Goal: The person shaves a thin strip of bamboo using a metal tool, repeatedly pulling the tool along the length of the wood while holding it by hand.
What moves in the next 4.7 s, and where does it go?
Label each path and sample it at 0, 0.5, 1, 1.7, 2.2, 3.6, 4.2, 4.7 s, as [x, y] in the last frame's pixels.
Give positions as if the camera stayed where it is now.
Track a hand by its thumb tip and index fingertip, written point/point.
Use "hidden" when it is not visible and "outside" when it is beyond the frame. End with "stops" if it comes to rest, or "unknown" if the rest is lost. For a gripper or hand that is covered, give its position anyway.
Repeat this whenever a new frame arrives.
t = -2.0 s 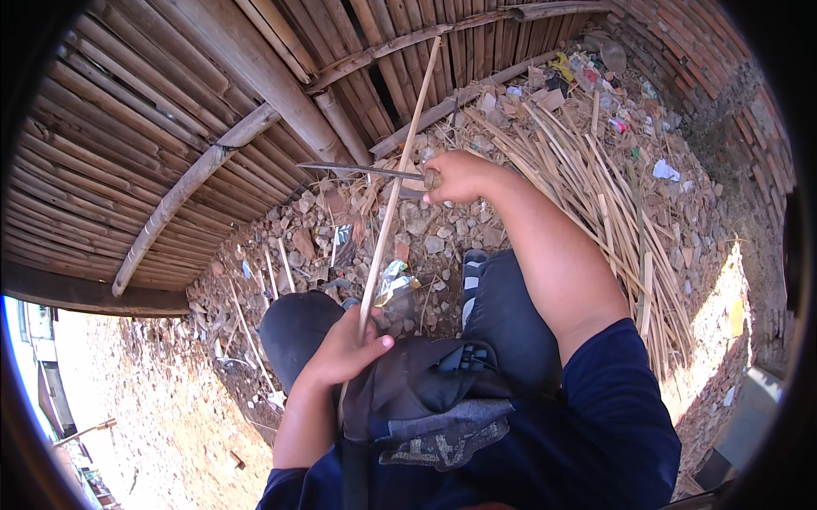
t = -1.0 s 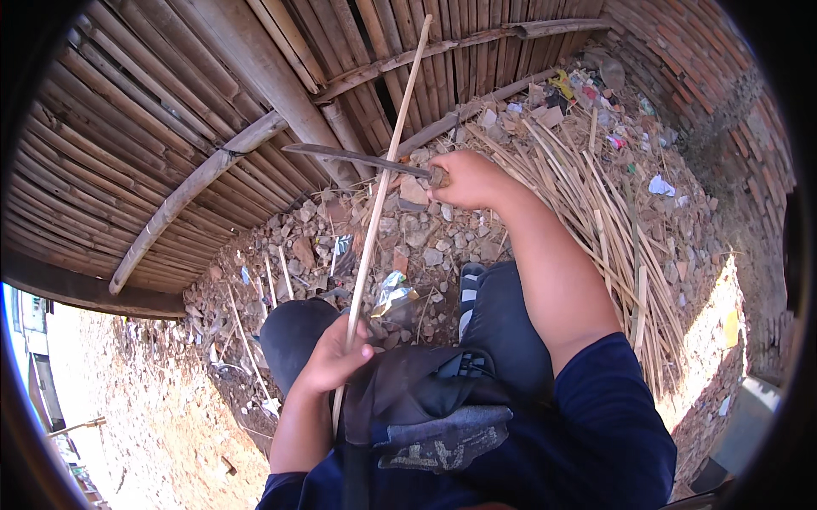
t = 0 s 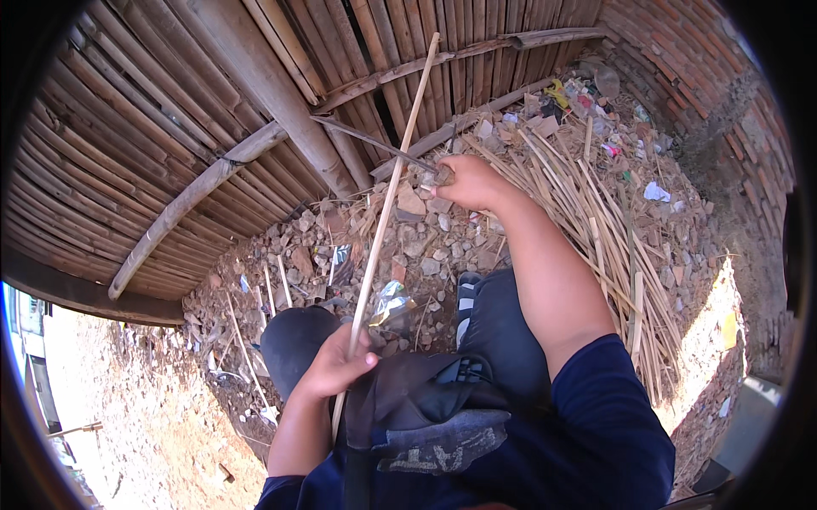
thin bamboo strip: [382, 223] [378, 220] [382, 230] [380, 238] [376, 243] [370, 216] [372, 220] [361, 221]
machete with wooden handle: [386, 148] [384, 157] [369, 180] [383, 168] [380, 162] [376, 155] [383, 139] [348, 210]
left hand: [377, 357]/[367, 345] [375, 357]/[365, 343] [382, 356]/[370, 342] [390, 349]/[379, 341] [389, 352]/[376, 342] [361, 362]/[359, 345] [366, 349]/[362, 340] [339, 320]/[357, 331]
right hand: [433, 200]/[433, 175] [428, 211]/[427, 186] [428, 219]/[425, 196] [433, 209]/[439, 188] [437, 205]/[439, 177] [430, 205]/[428, 181] [431, 192]/[432, 167] [418, 232]/[410, 205]

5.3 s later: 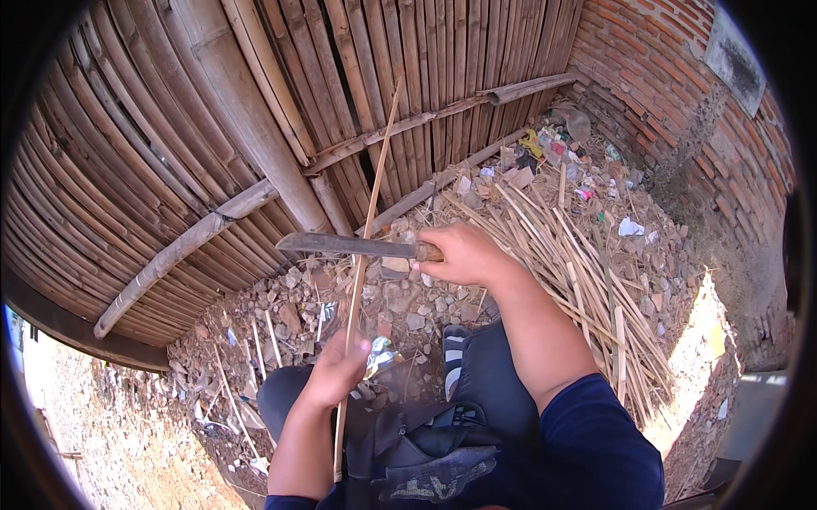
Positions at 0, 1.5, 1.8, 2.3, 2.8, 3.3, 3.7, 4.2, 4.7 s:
thin bamboo strip: [359, 278] [382, 274] [374, 274] [361, 273] [373, 283] [375, 276] [398, 263] [377, 259] [369, 271]
machete with wooden handle: [361, 246] [361, 209] [353, 217] [357, 236] [382, 204] [376, 198] [398, 150] [344, 238] [366, 209]
left hand: [368, 342]/[364, 349] [382, 410]/[367, 381] [368, 391]/[366, 384] [348, 343]/[365, 357] [354, 346]/[371, 365] [361, 360]/[366, 380] [369, 388]/[369, 398] [367, 334]/[375, 338] [381, 348]/[371, 349]
right hand: [421, 270]/[426, 247] [415, 256]/[418, 237] [412, 269]/[410, 249] [421, 267]/[417, 245] [433, 254]/[429, 235] [423, 249]/[427, 231] [410, 238]/[409, 234] [412, 267]/[409, 243] [421, 251]/[424, 234]

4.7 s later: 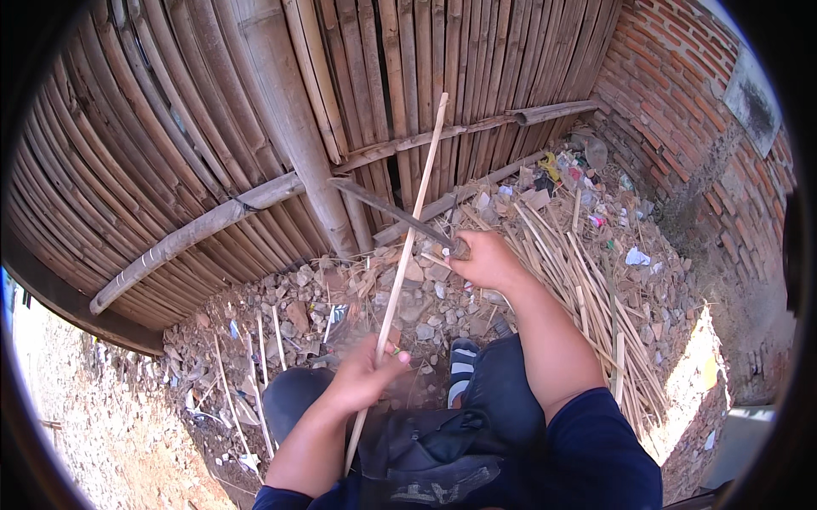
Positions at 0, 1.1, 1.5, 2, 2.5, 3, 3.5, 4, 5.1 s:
machete with wooden handle: [400, 214] [390, 237] [362, 287] [362, 285] [363, 288] [366, 280] [386, 237] [426, 193] [403, 223]
left hand: [405, 354]/[393, 354] [411, 365]/[396, 358] [404, 362]/[390, 355] [407, 364]/[394, 356] [405, 364]/[390, 356] [406, 367]/[391, 356] [410, 370]/[395, 358] stops
right hand: [450, 262]/[454, 246] [448, 282]/[448, 260] [440, 293]/[438, 272] [439, 291]/[437, 271] [441, 292]/[436, 274] [442, 288]/[441, 269] [450, 269]/[451, 250] [462, 251]/[466, 229] [451, 268]/[452, 245]

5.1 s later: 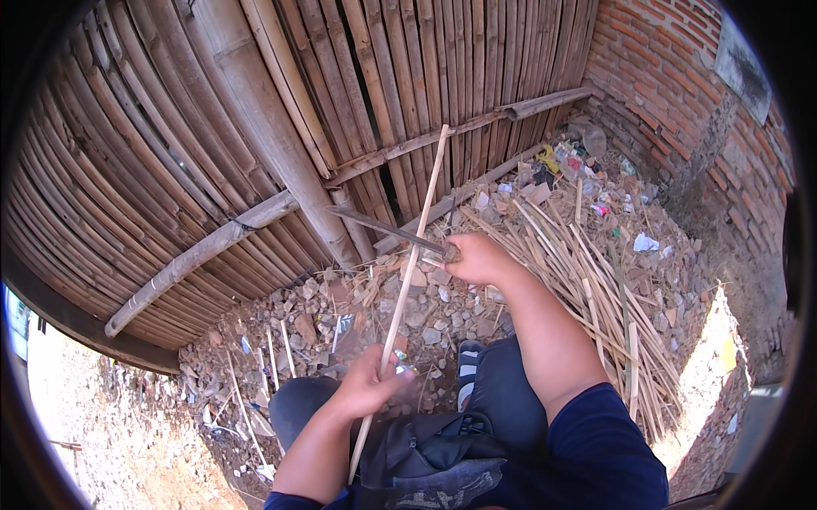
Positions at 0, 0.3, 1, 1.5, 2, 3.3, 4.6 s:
machete with wooden handle: [394, 231] [394, 231] [387, 245] [387, 245] [388, 242] [364, 281] [392, 234]
right hand: [446, 271]/[446, 248] [447, 271]/[447, 249] [442, 277]/[442, 259] [442, 277]/[441, 259] [443, 272]/[443, 250] [433, 291]/[433, 272] [440, 277]/[440, 257]

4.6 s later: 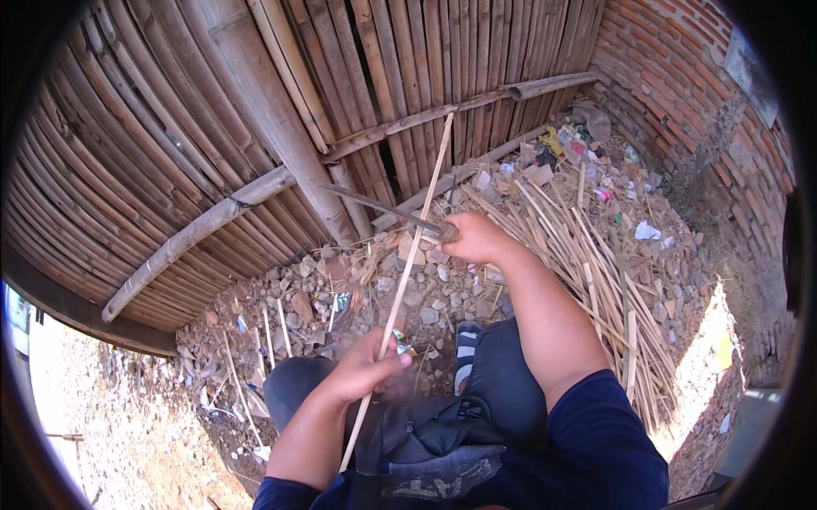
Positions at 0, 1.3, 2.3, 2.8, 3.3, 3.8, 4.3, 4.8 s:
machete with wooden handle: [391, 210] [373, 240] [375, 243] [376, 245] [384, 225] [369, 243] [380, 219] [379, 222]
left hand: [409, 358]/[393, 350] [412, 360]/[395, 349] [414, 360]/[393, 349] [415, 359]/[394, 349] [395, 339]/[396, 349] [393, 336]/[398, 348] [404, 355]/[390, 346] [410, 364]/[395, 349]
right hand: [440, 255]/[440, 234] [434, 270]/[430, 249] unknown

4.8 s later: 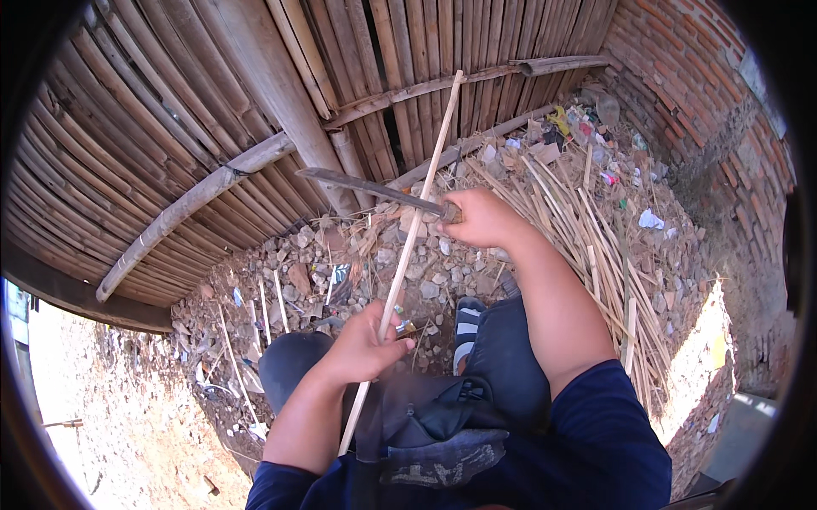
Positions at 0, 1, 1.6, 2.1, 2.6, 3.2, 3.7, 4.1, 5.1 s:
thin bamboo strip: [405, 255] [404, 254] [405, 253] [401, 255] [404, 252] [402, 255] [422, 254] [418, 244] [399, 245]
machete with wooden handle: [380, 191] [365, 220] [379, 189] [360, 233] [376, 192] [374, 208] [378, 212] [418, 163] [397, 180]
left hand: [410, 342]/[395, 326] [406, 344]/[395, 326] [407, 345]/[395, 327] [405, 341]/[392, 324] [407, 341]/[395, 322] [408, 341]/[394, 324] [430, 345]/[408, 336] [425, 343]/[404, 328] [407, 336]/[396, 315]
right hand: [446, 232]/[446, 213] [438, 244]/[434, 217] [444, 232]/[443, 208] [431, 251]/[432, 227] [441, 232]/[441, 208] [434, 241]/[437, 220] [447, 242]/[445, 219] [461, 225]/[465, 201] [443, 234]/[446, 212]

